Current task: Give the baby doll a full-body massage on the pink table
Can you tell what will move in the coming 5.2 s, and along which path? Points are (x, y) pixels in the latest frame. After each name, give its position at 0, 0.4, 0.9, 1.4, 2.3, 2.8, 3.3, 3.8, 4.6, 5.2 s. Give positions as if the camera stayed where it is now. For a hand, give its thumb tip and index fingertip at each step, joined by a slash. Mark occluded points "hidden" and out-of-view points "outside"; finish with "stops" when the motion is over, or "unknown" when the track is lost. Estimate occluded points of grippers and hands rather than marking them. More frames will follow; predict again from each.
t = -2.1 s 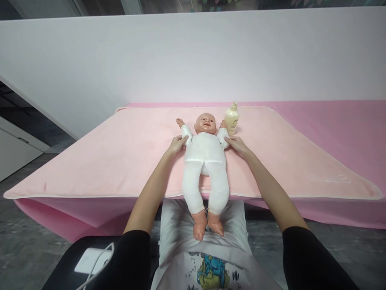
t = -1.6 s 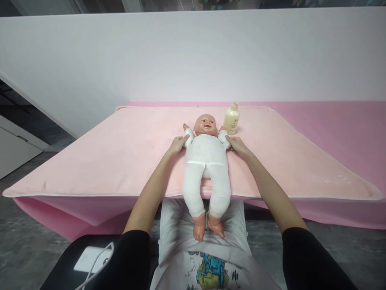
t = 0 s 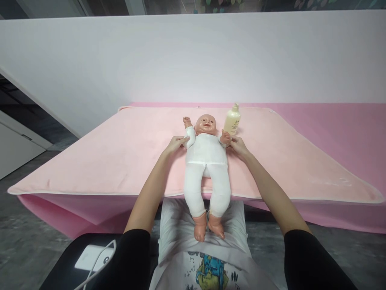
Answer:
left hand: (191, 138)/(190, 143) (191, 136)/(188, 143) (191, 136)/(188, 143) (191, 135)/(188, 143) (186, 149)/(195, 145) (183, 152)/(188, 151) (191, 140)/(192, 141) (193, 138)/(191, 143) (192, 138)/(188, 145) (186, 152)/(191, 148)
right hand: (224, 140)/(222, 136) (223, 139)/(221, 140) (222, 138)/(220, 139) (222, 138)/(221, 139) (229, 149)/(221, 146) (232, 150)/(225, 151) (225, 143)/(222, 139) (223, 140)/(221, 142) (221, 140)/(224, 146) (223, 148)/(222, 145)

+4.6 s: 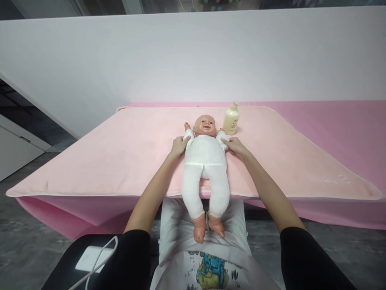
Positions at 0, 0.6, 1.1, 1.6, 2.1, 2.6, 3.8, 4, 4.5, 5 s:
left hand: (191, 137)/(187, 145) (186, 151)/(190, 147) (185, 153)/(186, 152) (185, 142)/(189, 135) (188, 138)/(190, 137) (191, 138)/(189, 141) (188, 150)/(189, 145) (186, 150)/(182, 149) (190, 143)/(189, 139) (191, 137)/(190, 141)
right hand: (220, 139)/(223, 145) (222, 147)/(221, 144) (228, 150)/(222, 148) (221, 141)/(223, 143) (221, 136)/(222, 144) (220, 138)/(221, 144) (224, 150)/(222, 146) (223, 150)/(223, 147) (222, 139)/(222, 144) (220, 139)/(220, 143)

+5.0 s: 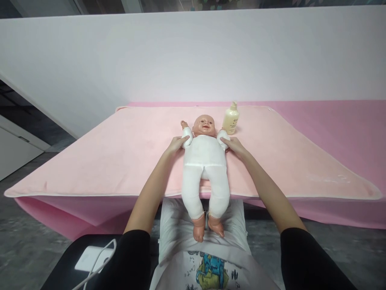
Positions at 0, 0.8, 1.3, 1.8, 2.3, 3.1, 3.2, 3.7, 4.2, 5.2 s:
left hand: (190, 137)/(189, 140) (181, 136)/(175, 125) (175, 134)/(175, 133) (165, 135)/(148, 135) (183, 140)/(184, 144) stops
right hand: (219, 139)/(220, 143) (227, 136)/(233, 125) (233, 137)/(233, 130) (233, 132)/(225, 135) (235, 133)/(232, 132) stops

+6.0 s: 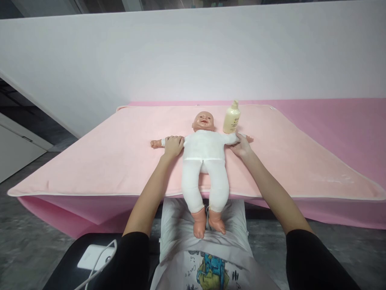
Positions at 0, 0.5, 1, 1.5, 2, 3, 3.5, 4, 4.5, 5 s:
left hand: (183, 140)/(184, 142) (183, 140)/(184, 142) (169, 194)/(175, 189) (183, 222)/(189, 217) (196, 221)/(204, 211) (206, 227)/(203, 208) (197, 223)/(201, 207) (167, 213)/(148, 207) (174, 212)/(160, 205) (181, 213)/(169, 201)

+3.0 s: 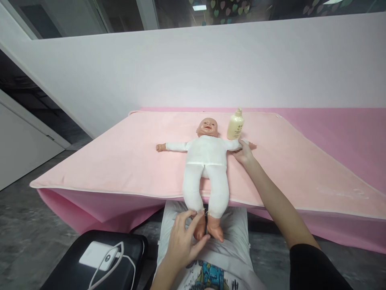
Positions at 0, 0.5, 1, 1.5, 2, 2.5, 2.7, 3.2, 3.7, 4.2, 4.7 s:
left hand: (205, 233)/(202, 212) (196, 228)/(200, 212) (167, 215)/(149, 207) (174, 215)/(161, 206) (180, 216)/(169, 203) (193, 224)/(184, 201) (192, 221)/(179, 195) (177, 209)/(165, 190) (197, 161)/(193, 147) (181, 206)/(173, 186) (199, 174)/(193, 156)
right hand: (238, 140)/(237, 138) (238, 140)/(237, 139) (238, 140)/(237, 138) (238, 140)/(237, 139) (238, 141)/(237, 139) (238, 140)/(237, 139) (238, 140)/(236, 138) (236, 139)/(238, 136) (223, 146)/(221, 139) (235, 139)/(241, 133) (223, 145)/(223, 142)

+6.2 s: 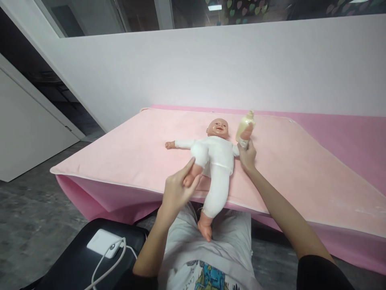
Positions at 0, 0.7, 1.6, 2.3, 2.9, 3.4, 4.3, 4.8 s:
left hand: (199, 176)/(193, 159) (191, 212)/(182, 192) (194, 210)/(192, 191) (191, 196)/(184, 178) (203, 162)/(199, 147) (184, 215)/(181, 192) (187, 137)/(180, 130) (199, 144)/(202, 133)
right hand: (239, 144)/(242, 138) (248, 144)/(253, 139) (246, 144)/(250, 140) (245, 143)/(248, 140) (233, 149)/(230, 142) (253, 143)/(249, 143) (206, 228)/(216, 226) (231, 167)/(236, 165)

